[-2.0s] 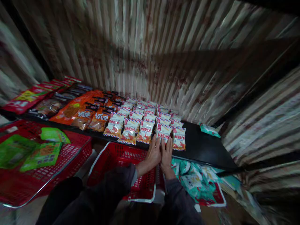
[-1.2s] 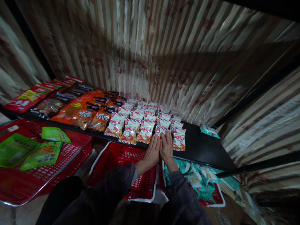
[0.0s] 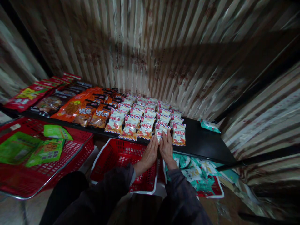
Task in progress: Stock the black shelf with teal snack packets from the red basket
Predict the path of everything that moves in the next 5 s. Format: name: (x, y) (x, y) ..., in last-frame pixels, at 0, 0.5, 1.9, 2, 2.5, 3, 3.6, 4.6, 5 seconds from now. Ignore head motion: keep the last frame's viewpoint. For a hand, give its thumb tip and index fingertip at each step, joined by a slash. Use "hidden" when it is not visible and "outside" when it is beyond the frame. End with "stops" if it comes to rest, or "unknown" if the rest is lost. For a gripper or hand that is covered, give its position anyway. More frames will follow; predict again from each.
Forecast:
left hand: (154, 149)/(158, 140) (152, 150)/(157, 140) (158, 147)/(161, 136) (158, 148)/(163, 137) (157, 148)/(161, 138) (154, 150)/(159, 141) (155, 151)/(160, 139) (148, 143)/(149, 133) (149, 145)/(148, 133)
right hand: (162, 139)/(162, 131) (163, 144)/(168, 136) (164, 139)/(166, 129) (165, 137)/(166, 129) (160, 132)/(159, 125) (158, 130)/(158, 122) (159, 132)/(160, 124) (151, 139)/(151, 131) (148, 133)/(149, 128)

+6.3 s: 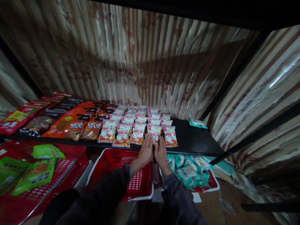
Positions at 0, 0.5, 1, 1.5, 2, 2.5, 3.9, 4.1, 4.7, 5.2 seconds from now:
left hand: (149, 147)/(153, 137) (150, 148)/(154, 138) (151, 150)/(154, 139) (152, 150)/(154, 139) (151, 151)/(154, 141) (153, 152)/(153, 140) (150, 155)/(154, 144) (150, 156)/(156, 145) (154, 152)/(158, 141) (154, 148)/(156, 137)
right hand: (157, 143)/(159, 136) (157, 147)/(156, 137) (156, 146)/(157, 136) (156, 142)/(157, 133) (156, 143)/(157, 134) (155, 147)/(156, 137) (158, 149)/(157, 139) (164, 146)/(165, 136) (165, 140)/(174, 133) (164, 141)/(169, 134)

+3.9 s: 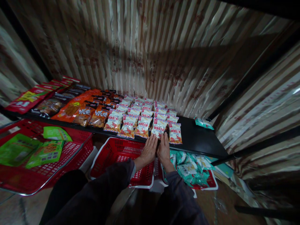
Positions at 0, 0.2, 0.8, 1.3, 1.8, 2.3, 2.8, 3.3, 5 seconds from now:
left hand: (153, 148)/(158, 138) (152, 150)/(160, 139) (156, 146)/(162, 136) (157, 142)/(160, 132) (156, 141)/(160, 130) (156, 141)/(160, 130) (156, 141)/(160, 131) (156, 142)/(159, 132) (88, 118)/(83, 108)
right hand: (161, 143)/(161, 133) (167, 141)/(170, 132) (168, 136)/(179, 129) (168, 137)/(173, 130) (168, 137)/(175, 130) (177, 130)/(180, 127) (182, 118)/(176, 119) (182, 123)/(183, 120) (87, 117)/(90, 114)

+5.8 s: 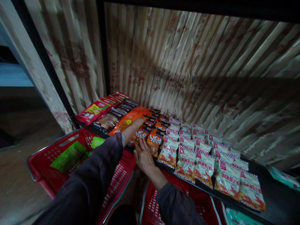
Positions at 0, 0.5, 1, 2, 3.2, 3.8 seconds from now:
right hand: (135, 151)/(134, 142) (160, 155)/(161, 144) (150, 158)/(148, 148) (151, 157)/(150, 147) (188, 166)/(187, 154) (229, 197)/(221, 180)

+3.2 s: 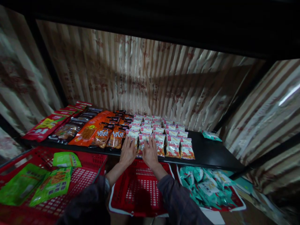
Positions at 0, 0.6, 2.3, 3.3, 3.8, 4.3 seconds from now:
left hand: (134, 147)/(134, 140) (151, 154)/(152, 145) (145, 124)/(147, 125) (144, 121)/(145, 122) (151, 140)/(151, 133) (147, 151)/(148, 143)
right hand: (144, 149)/(143, 140) (170, 159)/(168, 151) (153, 129)/(149, 129) (152, 127)/(148, 128) (154, 132)/(151, 130) (156, 148)/(152, 146)

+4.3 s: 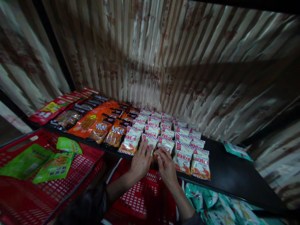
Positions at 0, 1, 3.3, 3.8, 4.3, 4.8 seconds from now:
right hand: (160, 156)/(155, 151) (162, 165)/(159, 156) unknown

